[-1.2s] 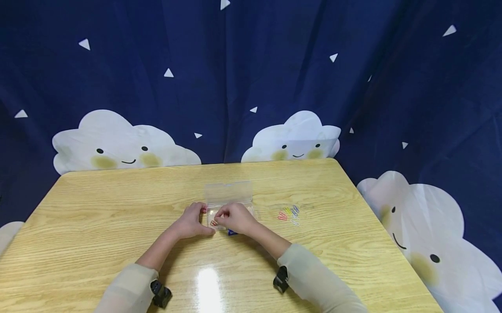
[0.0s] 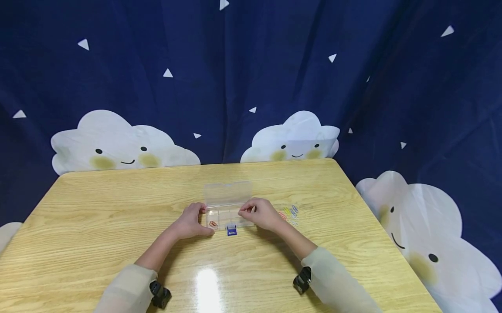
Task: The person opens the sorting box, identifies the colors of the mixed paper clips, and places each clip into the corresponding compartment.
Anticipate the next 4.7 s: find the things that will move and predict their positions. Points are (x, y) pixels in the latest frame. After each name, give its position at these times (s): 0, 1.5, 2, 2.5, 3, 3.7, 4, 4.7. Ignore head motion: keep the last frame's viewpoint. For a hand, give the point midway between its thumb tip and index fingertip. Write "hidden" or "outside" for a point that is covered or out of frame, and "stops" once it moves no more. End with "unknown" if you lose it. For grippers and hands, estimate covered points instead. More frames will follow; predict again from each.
blue paper clip: (295, 208) (295, 208) (294, 207) (294, 207) (293, 205) (287, 204) (284, 204) (280, 205)
right hand: (242, 214) (295, 205) (298, 209) (298, 209) (297, 206) (291, 206) (289, 207) (284, 207)

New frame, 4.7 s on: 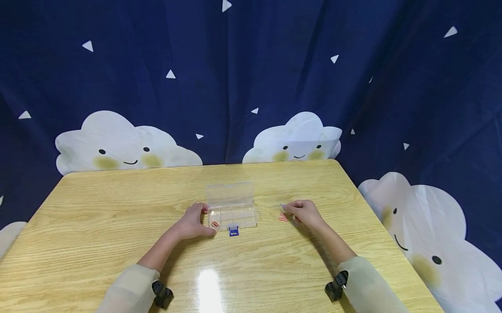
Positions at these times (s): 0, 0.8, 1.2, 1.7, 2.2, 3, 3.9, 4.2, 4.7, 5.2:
blue paper clip: (282, 206) (275, 206) (272, 207) (266, 208) (259, 210) (248, 211) (235, 213) (231, 213) (224, 215) (226, 221)
right hand: (286, 208) (279, 208) (277, 209) (270, 210) (263, 211) (253, 213) (239, 215) (235, 215) (229, 216) (228, 217)

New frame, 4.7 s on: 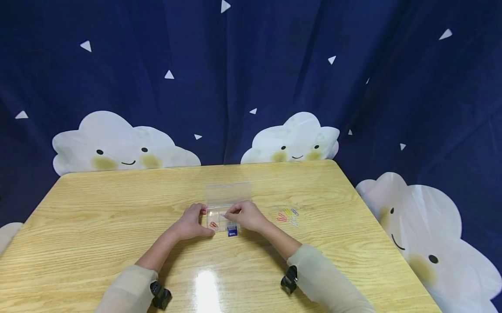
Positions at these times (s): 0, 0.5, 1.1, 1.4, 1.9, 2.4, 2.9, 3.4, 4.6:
right hand: (228, 216) (227, 217) (232, 215) (235, 213) (242, 211) (252, 208) (265, 208) (277, 208) (296, 210)

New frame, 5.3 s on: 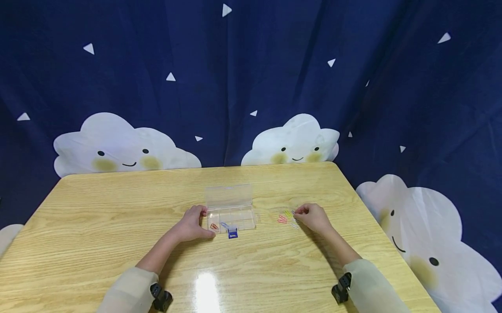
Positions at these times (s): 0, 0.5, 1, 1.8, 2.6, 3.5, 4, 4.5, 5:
blue paper clip: (294, 212) (294, 212) (293, 212) (293, 211) (286, 210) (274, 211) (267, 213) (257, 215) (245, 217)
right hand: (297, 215) (297, 215) (298, 215) (298, 213) (291, 213) (278, 215) (270, 215) (261, 217) (251, 218)

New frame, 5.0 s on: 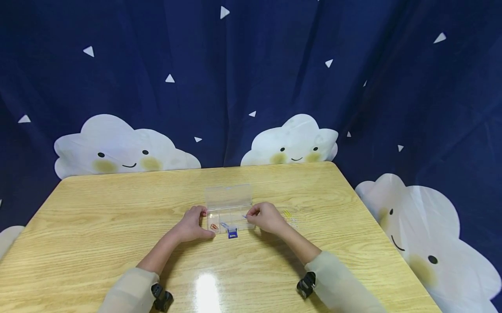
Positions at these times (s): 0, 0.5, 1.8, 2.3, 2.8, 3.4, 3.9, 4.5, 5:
blue paper clip: (245, 217) (234, 219) (226, 223) stops
right hand: (250, 218) (239, 220) (230, 219) (235, 216) (246, 213) (266, 208) (282, 207) (295, 212) (299, 218)

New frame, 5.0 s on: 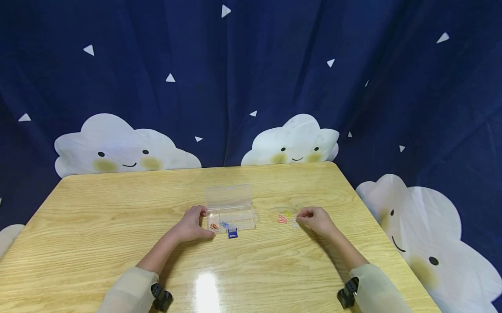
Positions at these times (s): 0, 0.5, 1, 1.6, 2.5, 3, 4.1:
white paper clip: (295, 221) (295, 221) (295, 221) (295, 220) (289, 218) (282, 217) (264, 216)
right hand: (300, 218) (300, 222) (299, 222) (300, 221) (293, 217) (288, 216) (268, 217)

